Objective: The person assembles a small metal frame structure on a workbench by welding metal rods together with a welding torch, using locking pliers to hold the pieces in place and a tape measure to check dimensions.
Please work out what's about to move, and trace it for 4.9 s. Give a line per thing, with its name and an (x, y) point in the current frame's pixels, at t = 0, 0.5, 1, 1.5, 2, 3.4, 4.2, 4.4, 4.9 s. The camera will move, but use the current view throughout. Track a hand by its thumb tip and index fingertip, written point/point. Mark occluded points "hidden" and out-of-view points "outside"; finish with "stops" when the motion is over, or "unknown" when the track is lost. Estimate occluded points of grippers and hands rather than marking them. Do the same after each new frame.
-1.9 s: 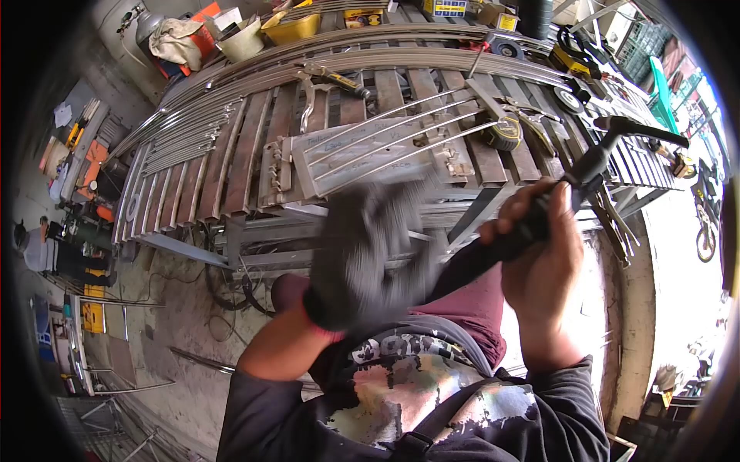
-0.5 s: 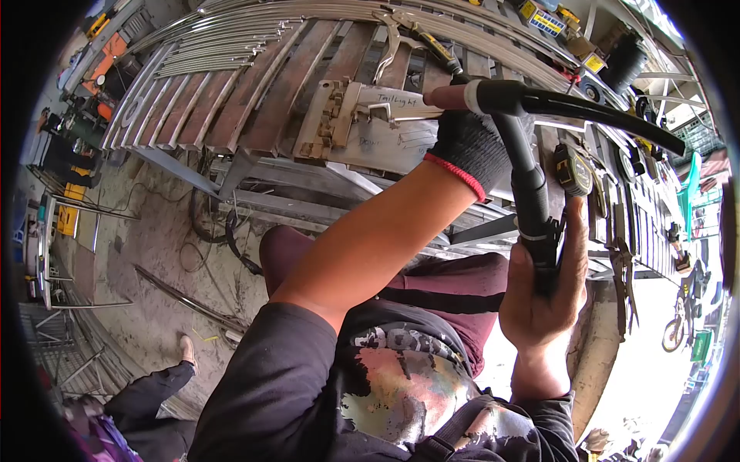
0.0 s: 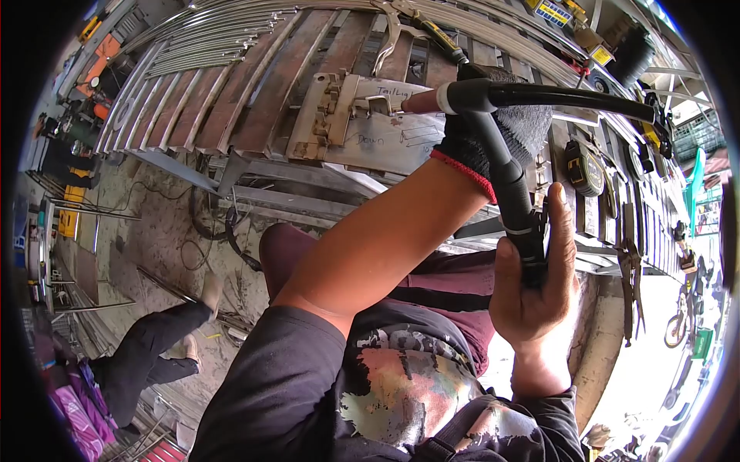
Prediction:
black TIG welding torch: (510, 185) (500, 184) (499, 185) (498, 186) (497, 186) (509, 188) (515, 190) (587, 183) (654, 227)
left hand: (539, 117)/(534, 101) (525, 129)/(518, 115) (526, 127)/(516, 112) (526, 131)/(515, 117) (530, 130)/(521, 114) (526, 122)/(514, 108) (531, 117)/(520, 107) (528, 113)/(521, 106) (522, 113)/(504, 107)
right hand: (512, 242)/(555, 192) (506, 246)/(547, 188) (506, 245)/(542, 186) (505, 246)/(539, 190) (505, 248)/(535, 190) (514, 242)/(557, 192) (517, 245)/(587, 208) (554, 255)/(636, 230) (620, 274)/(668, 260)

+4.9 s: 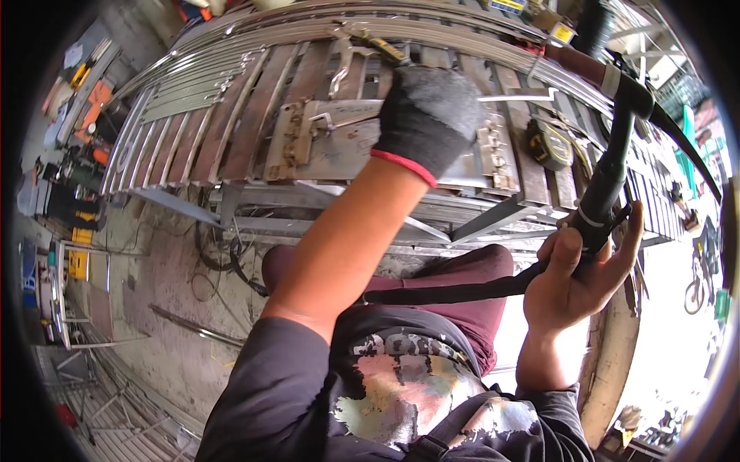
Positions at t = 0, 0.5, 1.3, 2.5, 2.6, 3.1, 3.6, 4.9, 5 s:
black TIG welding torch: (609, 173) (648, 202) (564, 173) (360, 126) (356, 124) (364, 124) (360, 113) stops
four-rod metal frame with end brackets: (434, 105) (432, 98) (414, 108) (415, 82) (419, 83) (440, 86) (421, 82) stops
left hand: (463, 103)/(446, 102) (487, 96)/(447, 74) (421, 115)/(411, 104) (445, 80)/(444, 60) (445, 80)/(445, 61) (456, 78)/(451, 66) (435, 89)/(430, 86) stops
right hand: (578, 230)/(638, 206) (617, 246)/(664, 225) (534, 235)/(604, 196) (373, 185)/(406, 126) (366, 182)/(396, 124) (373, 177)/(395, 113) (367, 169)/(391, 103) (372, 166)/(387, 99) (373, 167)/(389, 100)

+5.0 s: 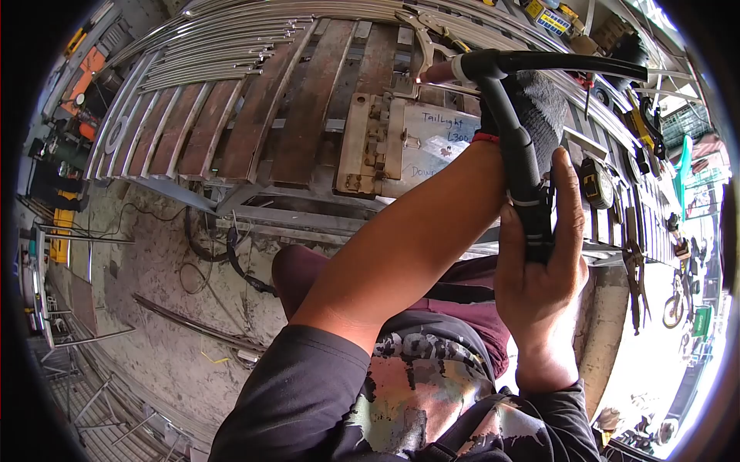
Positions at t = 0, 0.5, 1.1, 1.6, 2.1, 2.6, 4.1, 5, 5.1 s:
black TIG welding torch: (517, 150) (515, 151) (661, 193) (688, 276) (685, 294) (680, 275) (541, 207) stops
four-rod metal frame with end brackets: (517, 106) (517, 109) (513, 109) (539, 66) (527, 140) (528, 167) (515, 131) (512, 132) (506, 127)
left hand: (532, 115)/(524, 109) (538, 113)/(530, 109) (534, 110)/(525, 109) (552, 74)/(536, 70) (540, 129)/(541, 127) (542, 200)/(552, 156) (541, 142)/(532, 135) (555, 152)/(552, 130) (541, 137)/(536, 121)
right hand: (514, 213)/(559, 156) (515, 217)/(547, 157) (615, 234)/(681, 237) (644, 308)/(686, 302) (649, 330)/(684, 316) (646, 315)/(682, 298) (539, 262)/(580, 213) (534, 263)/(569, 213) (536, 261)/(578, 213)

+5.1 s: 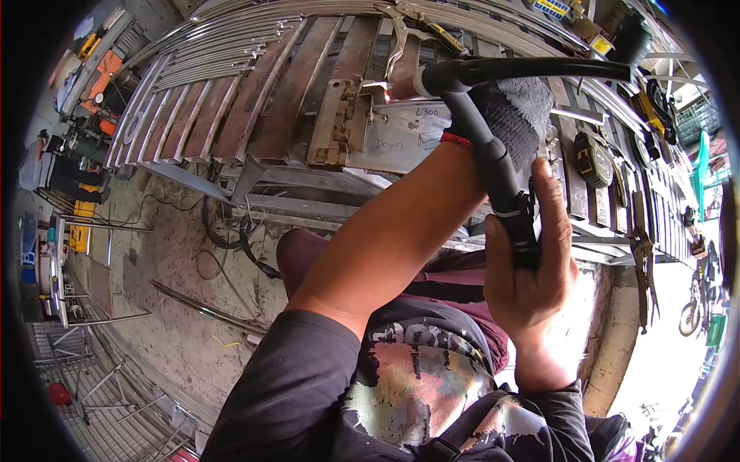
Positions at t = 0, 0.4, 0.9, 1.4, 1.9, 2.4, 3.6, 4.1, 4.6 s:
black TIG welding torch: (493, 162) (492, 161) (494, 162) (492, 162) (504, 163) (557, 171) (642, 212) (556, 185) (519, 178)
four-rod metal frame with end brackets: (486, 102) (487, 102) (486, 102) (485, 101) (485, 99) (486, 101) (504, 93) (504, 104) (495, 106)
left hand: (523, 109)/(518, 94) (517, 111)/(508, 105) (532, 110)/(525, 94) (521, 109)/(513, 97) (519, 109)/(512, 88) (525, 103)/(519, 89) (508, 102)/(507, 85) (533, 99)/(524, 89) (531, 119)/(523, 96)
right hand: (498, 226)/(537, 167) (499, 224)/(536, 164) (501, 222)/(539, 163) (496, 224)/(528, 163) (503, 221)/(553, 167) (535, 233)/(618, 201) (601, 262)/(666, 255) (553, 251)/(605, 199) (525, 234)/(569, 185)

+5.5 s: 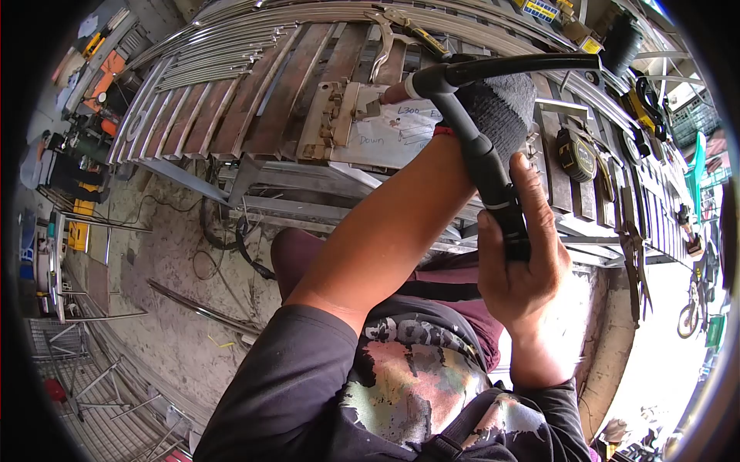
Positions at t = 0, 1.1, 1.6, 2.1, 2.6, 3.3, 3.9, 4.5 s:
black TIG welding torch: (481, 157) (480, 157) (480, 158) (495, 161) (646, 206) (516, 80) (512, 89) (506, 117)
four-rod metal frame with end brackets: (472, 104) (472, 104) (471, 102) (473, 99) (487, 99) outside (161, 49) outside
left hand: (506, 110)/(497, 92) (517, 106)/(510, 85) (504, 106)/(496, 94) (503, 104)/(492, 96) (503, 95)/(493, 96) outside (116, 51)/(129, 19) unknown
right hand: (494, 215)/(524, 156) (492, 215)/(524, 158) (491, 217)/(523, 159) (506, 219)/(585, 175) (625, 245)/(667, 229) (518, 108)/(539, 81) (528, 101)/(524, 98) (563, 58)/(551, 31)

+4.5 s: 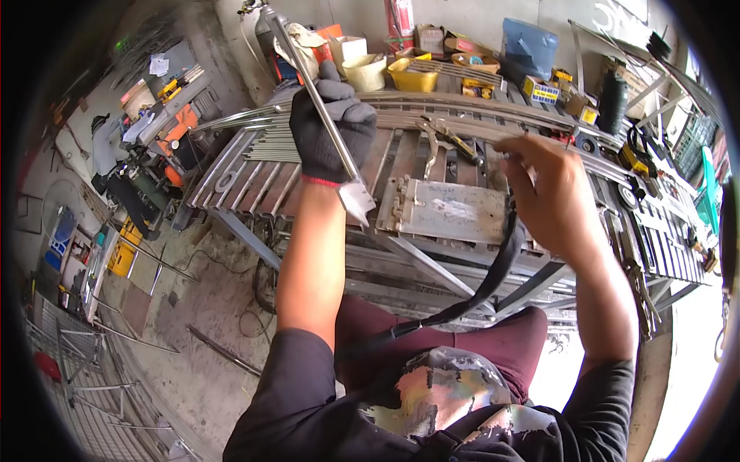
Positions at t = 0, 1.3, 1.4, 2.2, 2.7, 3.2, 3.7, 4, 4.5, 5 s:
four-rod metal frame with end brackets: (318, 106) (555, 64) (554, 63) (540, 76) (559, 93) (525, 113) (528, 108) (521, 102) (478, 93) (464, 104)
left hand: (308, 84)/(327, 61) (532, 93)/(523, 66) (532, 95)/(523, 71) (530, 130)/(521, 100) (557, 166)/(552, 95) (489, 122)/(489, 136) (475, 140)/(482, 157) (458, 122)/(472, 136) (418, 39)/(448, 57) (405, 58)/(429, 65)
right hand: (511, 163)/(507, 151) (520, 51)/(512, 47) (519, 52)/(510, 49) (509, 72)/(507, 69) (547, 88)/(518, 70) (547, 98)/(532, 114) (521, 101)/(554, 140) (520, 100)/(555, 133) (494, 92)/(511, 111) (488, 124)/(505, 117)

